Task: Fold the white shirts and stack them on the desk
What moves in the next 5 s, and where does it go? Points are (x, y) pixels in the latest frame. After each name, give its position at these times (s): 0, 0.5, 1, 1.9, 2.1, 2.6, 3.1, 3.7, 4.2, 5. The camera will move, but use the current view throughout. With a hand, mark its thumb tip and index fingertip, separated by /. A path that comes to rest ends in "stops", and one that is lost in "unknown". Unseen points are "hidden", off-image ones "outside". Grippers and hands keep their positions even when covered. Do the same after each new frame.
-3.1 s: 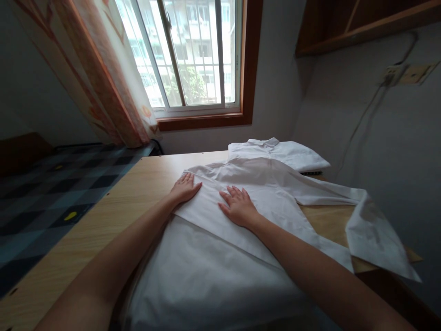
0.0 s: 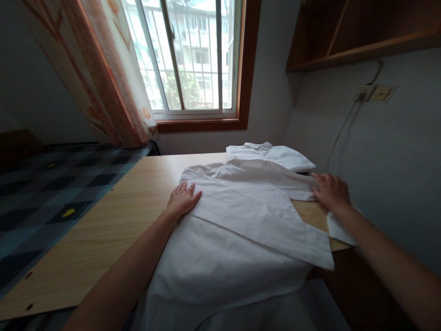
right hand: (314, 188)/(315, 175) (347, 198)/(349, 204) (281, 167)/(276, 171) (279, 200)/(282, 182) (280, 194)/(283, 183) (283, 190)/(281, 189) (283, 191)/(282, 191) (281, 194)/(277, 190) (266, 169)/(267, 176) (258, 152)/(258, 153)

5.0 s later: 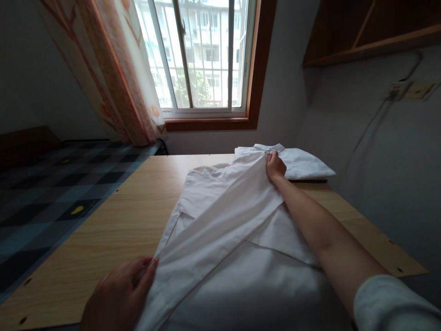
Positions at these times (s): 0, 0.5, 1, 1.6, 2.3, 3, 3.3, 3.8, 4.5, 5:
left hand: (156, 263)/(155, 268) (163, 259)/(157, 265) (161, 250)/(151, 268) (180, 251)/(186, 236) (197, 259)/(204, 238) (202, 267)/(205, 237) stops
right hand: (270, 155)/(270, 156) (259, 159)/(263, 160) (259, 158)/(262, 157) (243, 193)/(241, 182) (253, 180)/(252, 170) (209, 237)/(201, 215) (212, 238)/(205, 217) (226, 209)/(222, 196) (246, 177)/(253, 168) (247, 170)/(257, 164)

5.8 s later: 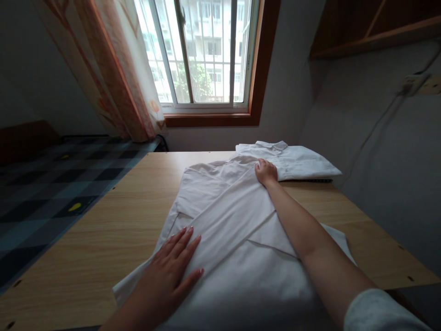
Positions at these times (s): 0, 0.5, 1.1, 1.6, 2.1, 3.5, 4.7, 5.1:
white long-sleeved shirt: (236, 233) (234, 232) (236, 232) (232, 217) (234, 223) (236, 223) stops
left hand: (196, 268)/(201, 240) (185, 181)/(181, 182) (186, 171)/(185, 171) (175, 143)/(176, 144) (202, 173)/(198, 164) (207, 185)/(203, 184) (185, 211)/(182, 206) (169, 220)/(176, 210)
right hand: (256, 164)/(259, 159) (264, 165)/(266, 165) (265, 160)/(265, 160) (265, 135)/(265, 137) (251, 167)/(249, 156) (237, 188)/(235, 180) (249, 183)/(253, 170) (250, 182)/(253, 170)

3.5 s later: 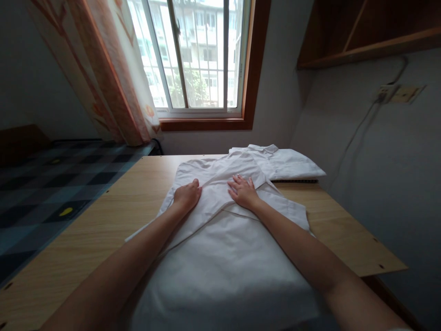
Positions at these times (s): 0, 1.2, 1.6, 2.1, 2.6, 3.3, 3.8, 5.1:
left hand: (200, 187)/(197, 187) (179, 213)/(176, 209) (162, 222)/(170, 212) (184, 194)/(182, 193) (215, 216)/(218, 200) (215, 216)/(212, 195) stops
right hand: (229, 191)/(228, 183) (242, 185)/(245, 172) (242, 185)/(245, 173) unknown

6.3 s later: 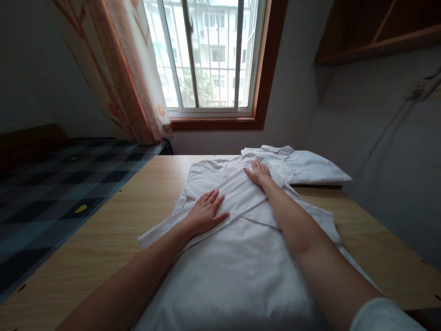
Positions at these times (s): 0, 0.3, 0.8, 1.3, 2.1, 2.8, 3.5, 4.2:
white long-sleeved shirt: (238, 230) (238, 230) (238, 229) (238, 229) (241, 239) (243, 247) (247, 257) (246, 251)
right hand: (245, 168)/(252, 161) (248, 164)/(255, 160) (251, 162)/(256, 159) (246, 167)/(241, 164) (244, 244)/(234, 227) (247, 244)/(239, 230) (246, 240)/(239, 233) (216, 230)/(211, 220)

